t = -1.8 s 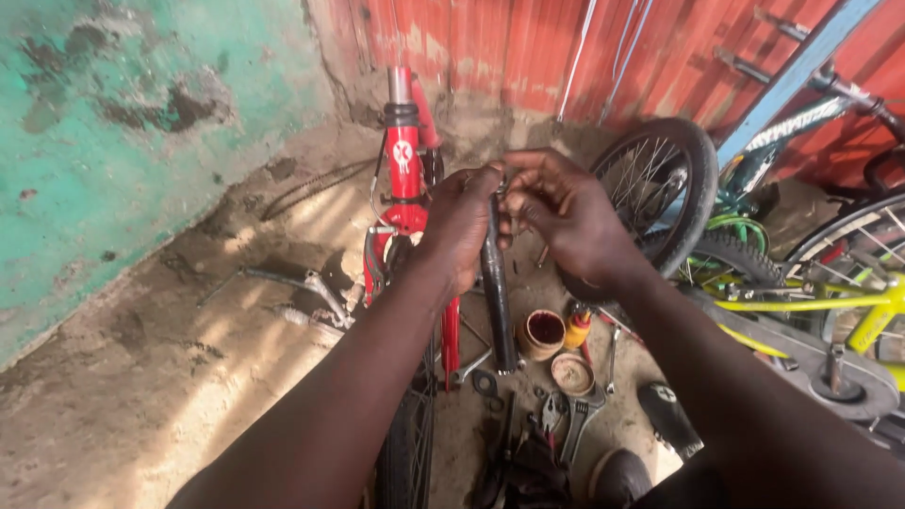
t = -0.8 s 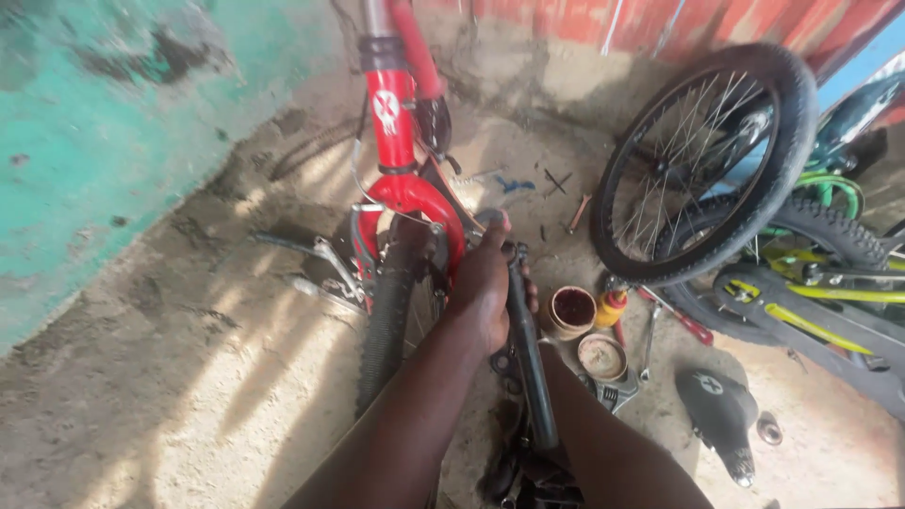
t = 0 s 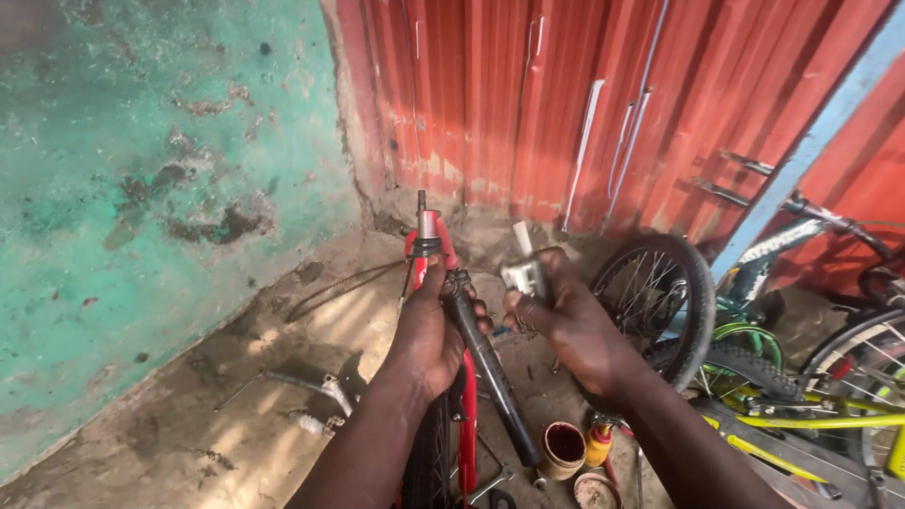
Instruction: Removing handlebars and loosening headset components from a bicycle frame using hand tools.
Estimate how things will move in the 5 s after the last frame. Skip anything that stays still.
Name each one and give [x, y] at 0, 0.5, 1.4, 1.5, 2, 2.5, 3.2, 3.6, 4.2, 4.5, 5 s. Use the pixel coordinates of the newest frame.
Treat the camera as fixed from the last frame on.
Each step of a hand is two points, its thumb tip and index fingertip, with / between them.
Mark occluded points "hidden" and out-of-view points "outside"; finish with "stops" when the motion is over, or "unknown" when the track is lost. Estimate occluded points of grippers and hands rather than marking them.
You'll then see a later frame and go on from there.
black metal seat post: [493, 375] [479, 377] [497, 376] [498, 377] [487, 370] [454, 370] [472, 370] [478, 383] [460, 411] [469, 378] [480, 371]
folding hex key multi-tool: [525, 277] [498, 320] [512, 321] [512, 321] [517, 316] [533, 325] [495, 339] [500, 355] [517, 327] [526, 314] [538, 316]
left hand: [444, 262]/[465, 285] [418, 268]/[439, 288] [434, 269]/[457, 283] [434, 271]/[456, 284] [436, 273]/[454, 290] [457, 298]/[445, 275] [441, 291]/[447, 282] [418, 285]/[456, 291] [450, 295]/[463, 303] [523, 326]/[507, 308] [525, 325]/[525, 301]
right hand: [513, 295]/[518, 275] [477, 322]/[503, 312] [488, 329]/[521, 302] [487, 330]/[520, 300] [498, 330]/[519, 313] [533, 283]/[521, 316] [460, 362]/[475, 343] [466, 352]/[456, 354] [528, 277]/[494, 307] [542, 271]/[514, 282] [552, 281]/[523, 277]

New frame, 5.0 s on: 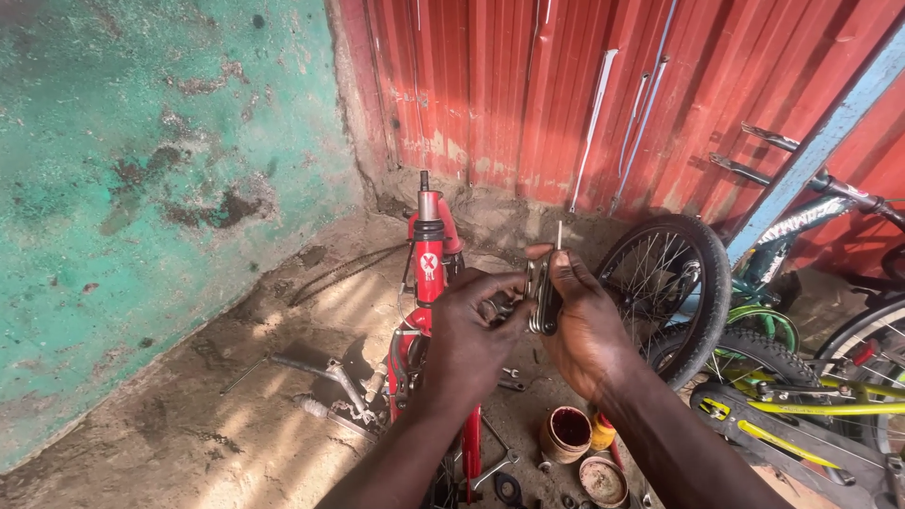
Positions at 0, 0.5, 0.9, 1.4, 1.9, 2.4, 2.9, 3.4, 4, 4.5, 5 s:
black metal seat post: [481, 353] [482, 355] [449, 373] [454, 376] [471, 389] [468, 372] [465, 389] [477, 387] [477, 391] [479, 399] [435, 374]
folding hex key multi-tool: [543, 297] [540, 302] [532, 324] [528, 329] [556, 319] [512, 304] [482, 331] [482, 331] [487, 335] [483, 336] [480, 377]
left hand: [529, 306]/[529, 280] [520, 301]/[526, 276] [487, 278]/[488, 270] [503, 278]/[502, 273] [518, 289]/[519, 292] [432, 250]/[450, 263] [435, 263]/[451, 283] [432, 266]/[452, 281] [435, 273]/[454, 272] [443, 275]/[442, 299] [425, 263]/[430, 281]
right hand: [558, 259]/[528, 255] [545, 261]/[519, 261] [532, 282]/[514, 286] [513, 288]/[505, 295] [538, 257]/[536, 277] [491, 320]/[490, 285] [472, 356]/[463, 312] [473, 355]/[465, 317] [487, 352]/[461, 312] [461, 363]/[454, 308] [469, 313]/[462, 325]

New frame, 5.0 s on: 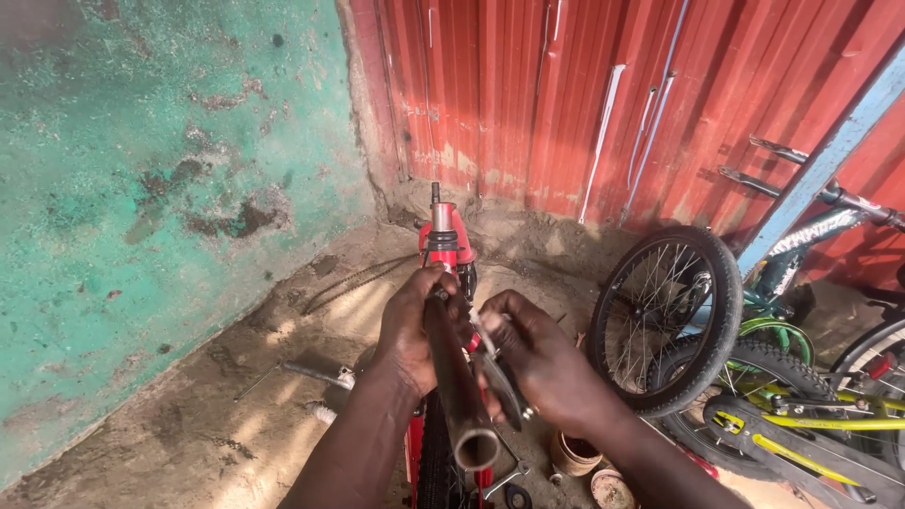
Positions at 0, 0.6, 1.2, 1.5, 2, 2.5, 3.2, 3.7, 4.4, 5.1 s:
black metal seat post: [455, 379] [506, 422] [498, 415] [499, 417] [487, 420] [489, 424] [501, 421] [522, 432] [454, 407] [481, 428]
folding hex key multi-tool: [502, 382] [534, 379] [518, 368] [515, 369] [533, 368] [537, 330] [529, 363] [538, 347] [491, 369] [485, 392]
left hand: [446, 271]/[450, 288] [493, 281]/[491, 343] [483, 264]/[481, 318] [482, 263]/[486, 319] [493, 264]/[503, 321] [502, 313]/[507, 313] [500, 307]/[499, 307] [509, 315]/[509, 319] [440, 281]/[448, 329] [465, 299]/[467, 341]
right hand: [491, 320]/[484, 332] [503, 328]/[505, 343] [499, 322]/[513, 346] [497, 323]/[512, 349] [503, 320]/[507, 335] [506, 335]/[516, 331] [501, 308]/[514, 323] [538, 281]/[518, 288] [476, 382]/[465, 353] [483, 392]/[470, 366]

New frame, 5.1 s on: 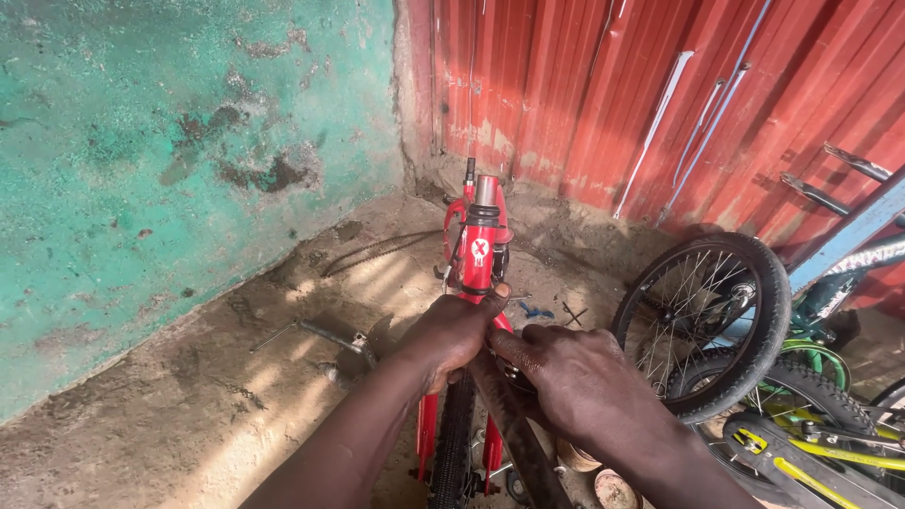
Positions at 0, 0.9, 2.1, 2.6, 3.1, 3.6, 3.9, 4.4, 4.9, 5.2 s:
black metal seat post: [512, 421] [519, 426] [498, 403] [512, 387] [507, 378] [498, 394] [498, 387] [477, 402] [478, 409] [489, 418]
folding hex key multi-tool: [520, 385] [531, 378] [519, 374] [539, 369] [549, 411] [559, 345] [554, 321] [535, 346] [519, 348] [512, 348]
left hand: [510, 284]/[504, 329] [508, 295]/[516, 325] [475, 258]/[491, 305] [481, 244]/[485, 278] [429, 236]/[508, 258] [440, 248]/[473, 272] [471, 255]/[478, 271] [482, 257]/[484, 273] [491, 259]/[495, 287] [502, 269]/[495, 297]
right hand: [518, 384]/[507, 356] [528, 402]/[527, 358] [517, 380]/[517, 353] [495, 393]/[524, 368] [522, 390]/[495, 370] [569, 308]/[553, 302] [530, 332]/[519, 305] [512, 355]/[511, 342] [505, 358]/[506, 333] [503, 356]/[518, 348]

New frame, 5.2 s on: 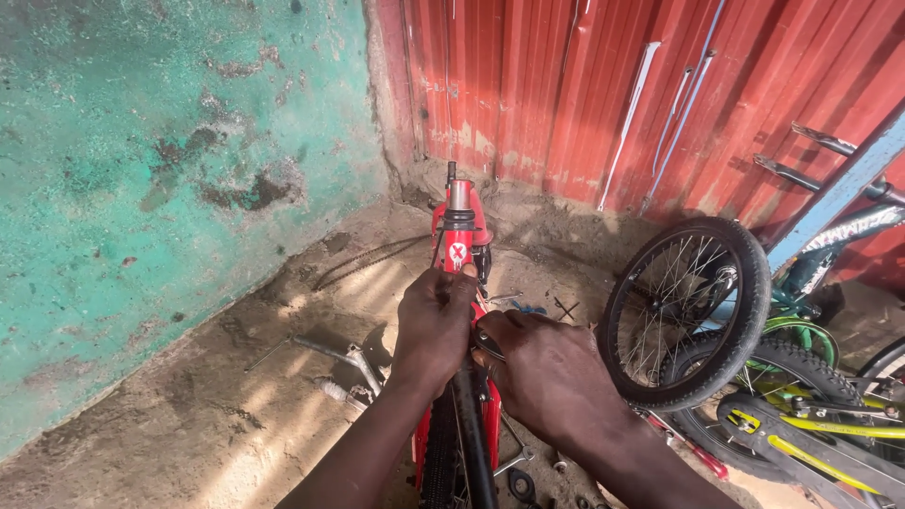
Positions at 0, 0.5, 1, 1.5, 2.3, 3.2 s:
black metal seat post: [471, 417] [460, 399] [448, 392] [448, 394] [468, 391] [464, 403]
folding hex key multi-tool: [489, 346] [496, 351] [501, 342] [478, 360] [486, 355] [509, 365]
left hand: [474, 269]/[470, 297] [458, 281]/[464, 296] [434, 267]/[452, 284] [446, 275]/[462, 299] [457, 275]/[472, 275] [473, 296]/[472, 313]
right hand: [480, 355]/[496, 345] [470, 354]/[469, 321] [471, 343]/[473, 349] [456, 377]/[460, 332] [490, 363]/[481, 331] [473, 384]/[492, 350]

